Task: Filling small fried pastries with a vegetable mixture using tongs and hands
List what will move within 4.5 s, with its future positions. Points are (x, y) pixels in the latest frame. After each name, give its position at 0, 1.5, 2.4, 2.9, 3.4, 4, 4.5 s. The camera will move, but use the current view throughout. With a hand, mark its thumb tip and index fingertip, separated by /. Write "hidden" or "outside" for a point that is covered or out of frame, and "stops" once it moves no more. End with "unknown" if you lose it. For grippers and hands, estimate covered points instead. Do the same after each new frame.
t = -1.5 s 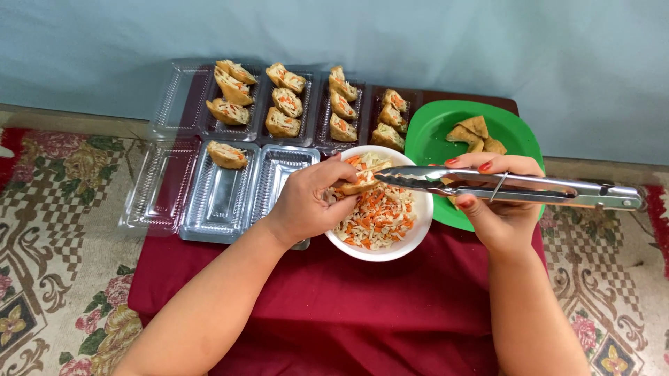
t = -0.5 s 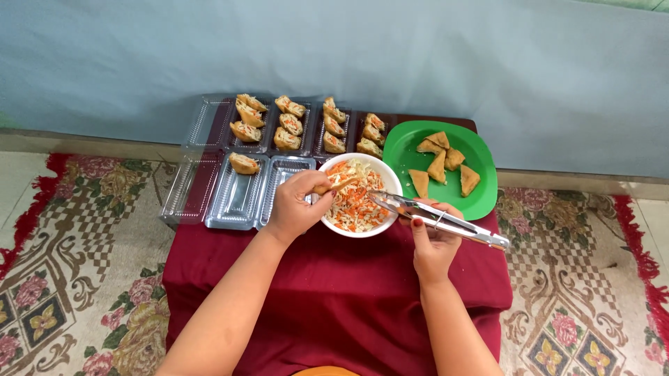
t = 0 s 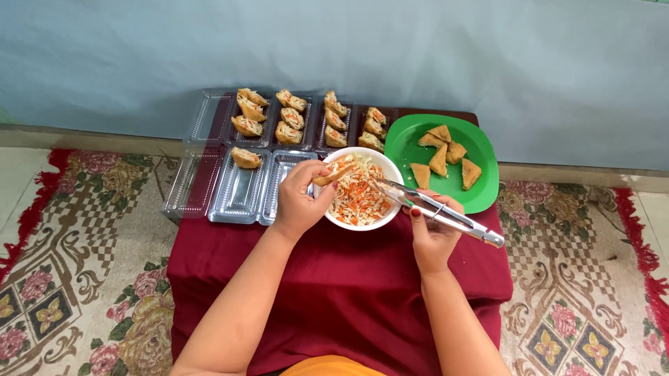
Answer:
metal tongs: (439, 212) (409, 188) (399, 195) (407, 203) (397, 205) (396, 205) (408, 186)
fried pastry with vegetable filling: (333, 172) (328, 184) stops
right hand: (416, 207)/(438, 199) (379, 193)/(401, 180) (364, 197)/(383, 183) (372, 203)/(388, 193) (366, 201)/(380, 193) (360, 200)/(374, 190) (371, 189)/(393, 175)

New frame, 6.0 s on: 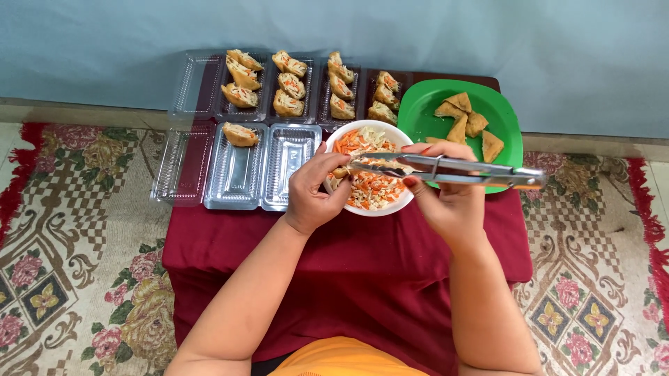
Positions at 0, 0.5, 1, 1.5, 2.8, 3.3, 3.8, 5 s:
metal tongs: (445, 170) (505, 159) (432, 175) (464, 161) (465, 146) (476, 141) (450, 167) (431, 183)
fried pastry with vegetable filling: (346, 169) (353, 163) (356, 162) (352, 162) (356, 161) (356, 162) (357, 160) (349, 165)
right hand: (404, 174)/(430, 153) (464, 171)/(489, 150) (400, 191)/(409, 172) (416, 181)/(436, 161) (438, 166)/(466, 148) (451, 161)/(475, 140) (414, 190)/(433, 169) (400, 203)/(415, 182)

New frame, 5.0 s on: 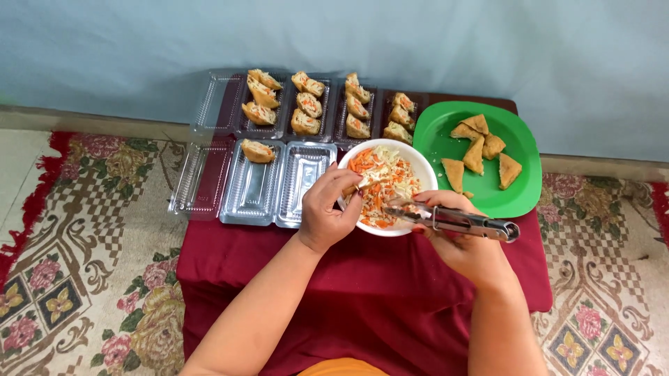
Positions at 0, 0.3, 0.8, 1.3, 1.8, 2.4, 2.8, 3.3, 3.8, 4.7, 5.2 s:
metal tongs: (445, 219) (439, 216) (503, 211) (478, 201) (448, 186) (443, 203) (453, 199) stops
fried pastry with vegetable filling: (362, 185) (362, 186) (363, 184) (363, 186) (363, 180) (361, 178) (365, 182) (379, 177) (376, 155) (372, 154) (365, 147)
left hand: (360, 191)/(362, 179) (360, 191)/(363, 180) (359, 192)/(362, 180) (358, 194)/(362, 183) (355, 189)/(355, 175) (354, 186)/(351, 174) (358, 191)/(353, 179) (373, 189)/(375, 169) (373, 158)/(381, 147) (373, 164)/(374, 146) (364, 157)/(368, 140)
right hand: (412, 224)/(428, 204) (406, 217)/(422, 204) (454, 207)/(493, 194) (438, 200)/(469, 181) (416, 185)/(442, 172) (482, 195)/(493, 185) (495, 214)/(535, 197) (402, 179)/(395, 161) (390, 156)/(390, 147) (388, 157)/(389, 146) (456, 223)/(460, 155)

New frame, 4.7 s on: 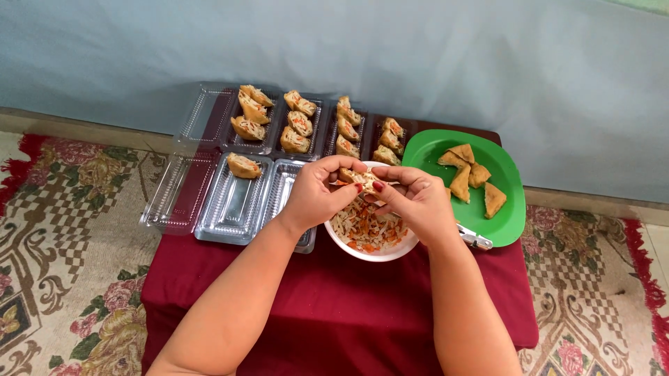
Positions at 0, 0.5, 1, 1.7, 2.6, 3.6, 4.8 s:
metal tongs: (439, 225) (439, 225) (428, 205) (408, 200) (425, 190) (449, 196) (470, 181)
fried pastry with vegetable filling: (360, 180) (353, 172) (352, 162) (353, 161) (355, 160) (355, 161) (359, 165)
left hand: (360, 190)/(363, 171) (352, 182)/(357, 165) (343, 170)/(344, 154) (344, 169)/(344, 155) (343, 169)/(344, 155) (348, 174)/(348, 153) (350, 176)/(350, 161)
right hand: (376, 183)/(377, 172) (440, 253)/(446, 185) (459, 231)/(447, 200) (410, 214)/(419, 182) (389, 210)/(394, 182) (415, 212)/(422, 192) (431, 197)/(445, 173)

